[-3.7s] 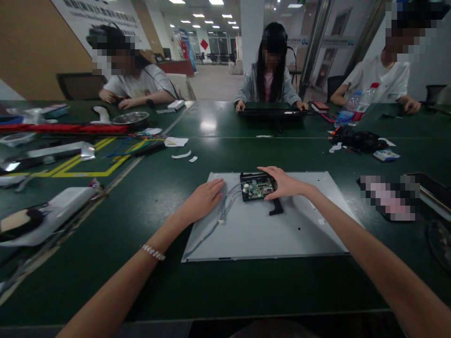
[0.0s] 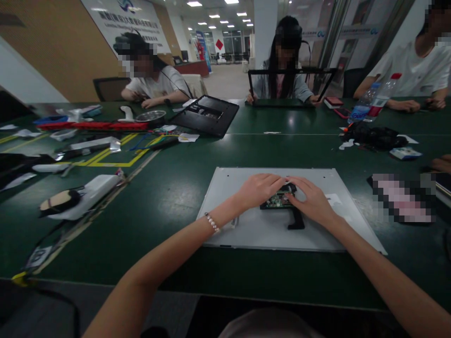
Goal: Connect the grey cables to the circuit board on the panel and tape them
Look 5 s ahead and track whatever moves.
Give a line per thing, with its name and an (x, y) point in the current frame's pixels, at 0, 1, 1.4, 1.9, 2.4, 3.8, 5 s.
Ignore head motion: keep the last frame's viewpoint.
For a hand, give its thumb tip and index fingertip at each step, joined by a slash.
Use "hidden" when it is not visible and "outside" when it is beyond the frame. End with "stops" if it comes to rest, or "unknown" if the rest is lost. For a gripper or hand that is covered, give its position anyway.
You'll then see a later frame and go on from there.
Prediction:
long white tape strip: (282, 180) (245, 179) (233, 178) (233, 178) (233, 178) (234, 178) (243, 200)
short white tape piece: (288, 181) (301, 182) (301, 183) (297, 174) (278, 177) stops
right hand: (290, 194)/(285, 181) (308, 185)/(304, 185) (307, 188)/(302, 188) (302, 178)/(297, 178) (284, 180)/(279, 182) (287, 182)/(281, 180) (255, 224)/(246, 216)

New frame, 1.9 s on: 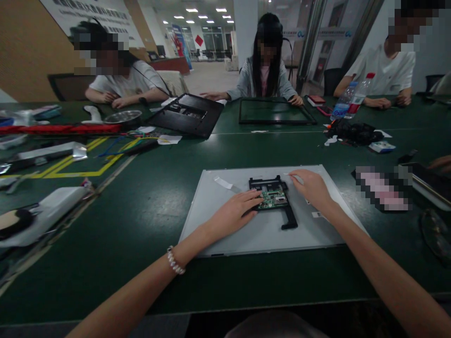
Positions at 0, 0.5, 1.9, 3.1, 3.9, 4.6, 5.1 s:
long white tape strip: (223, 183) (223, 183) (223, 182) (234, 204) (235, 207) (240, 211) (239, 211)
short white tape piece: (288, 174) (269, 178) stops
left hand: (256, 213)/(266, 201) (255, 213)/(265, 202) (220, 182)/(220, 175) (230, 197)/(235, 197) (230, 199)/(236, 196) (239, 208)/(238, 206) (234, 207)/(236, 204)
right hand: (293, 177)/(287, 177) (275, 180)/(270, 182) (278, 183)/(272, 180) (248, 230)/(238, 222) (244, 240)/(235, 227) (243, 241)/(236, 230) (245, 239)/(241, 234)

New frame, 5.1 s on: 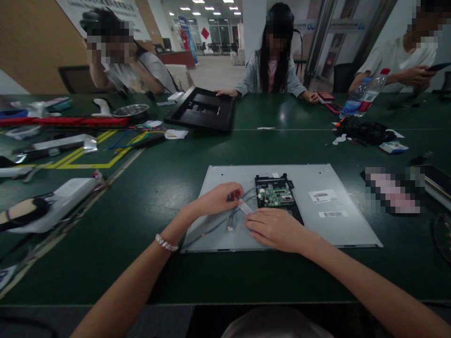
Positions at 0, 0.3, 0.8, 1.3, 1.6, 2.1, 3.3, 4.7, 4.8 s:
large grey display panel: (276, 207) (276, 207) (276, 207) (276, 207) (276, 207) (273, 206) (242, 201) (201, 192) (204, 192)
long white tape strip: (245, 207) (245, 207) (243, 206) (168, 192) stops
left hand: (239, 202)/(242, 200) (238, 201)/(240, 199) (234, 196)/(236, 196) (229, 183)/(230, 185) (222, 178)/(226, 174) (223, 180)/(226, 173) (233, 185)/(234, 173) (239, 192)/(236, 180) (238, 192)/(236, 180)
right hand: (251, 235)/(246, 230) (253, 234)/(249, 232) (255, 232)/(251, 232) (285, 192)/(275, 185) (317, 180)/(317, 173) (312, 185)/(313, 173) (280, 201)/(280, 181) (243, 187)/(243, 176) (244, 188)/(243, 176)

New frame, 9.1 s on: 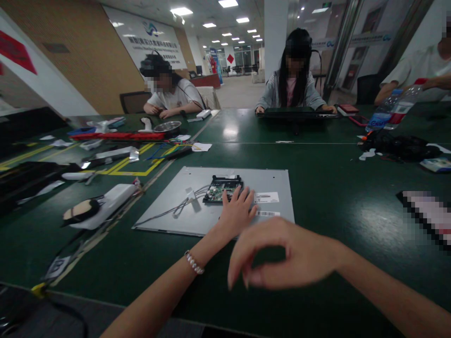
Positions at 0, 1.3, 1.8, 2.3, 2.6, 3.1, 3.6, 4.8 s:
green circuit board in black bracket: (223, 191) (223, 191) (223, 191) (222, 190) (222, 188) (211, 188) (212, 189) (212, 192)
left hand: (255, 206)/(255, 193) (245, 190)/(247, 181) (230, 185)/(234, 177) (234, 185)/(238, 177) (233, 183)/(237, 176) (225, 182)/(228, 177) (227, 181)/(230, 176) (208, 165)/(213, 158)
right hand: (251, 287)/(233, 291) (273, 199)/(269, 188) (271, 201)/(268, 190) (271, 200)/(267, 190) (271, 199)/(267, 189) (258, 201)/(257, 190) (259, 201)/(257, 189) unknown

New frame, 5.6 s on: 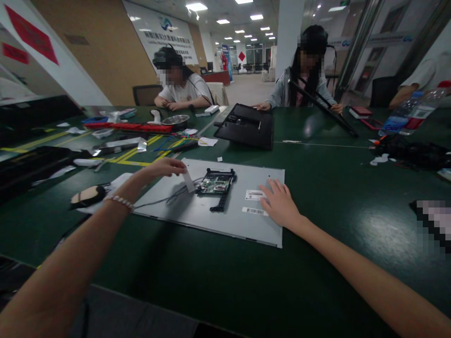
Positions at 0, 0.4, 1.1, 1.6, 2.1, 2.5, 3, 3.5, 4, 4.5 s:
large grey display panel: (221, 197) (221, 197) (219, 198) (220, 203) (237, 211) (261, 218) (275, 221) (284, 218) stops
green circuit board in black bracket: (216, 183) (216, 183) (216, 183) (216, 183) (216, 183) (216, 183) (216, 183) (216, 183) (279, 204) (281, 201)
long white tape strip: (188, 180) (208, 153) (210, 158) stops
left hand: (190, 172)/(186, 171) (202, 155)/(201, 154) (161, 172)/(159, 167) (171, 174)/(162, 168) (176, 173)/(176, 170) (195, 176)/(196, 175) (214, 181)/(216, 183) (221, 183)/(222, 181) (274, 208)/(278, 176) (270, 218)/(279, 181)

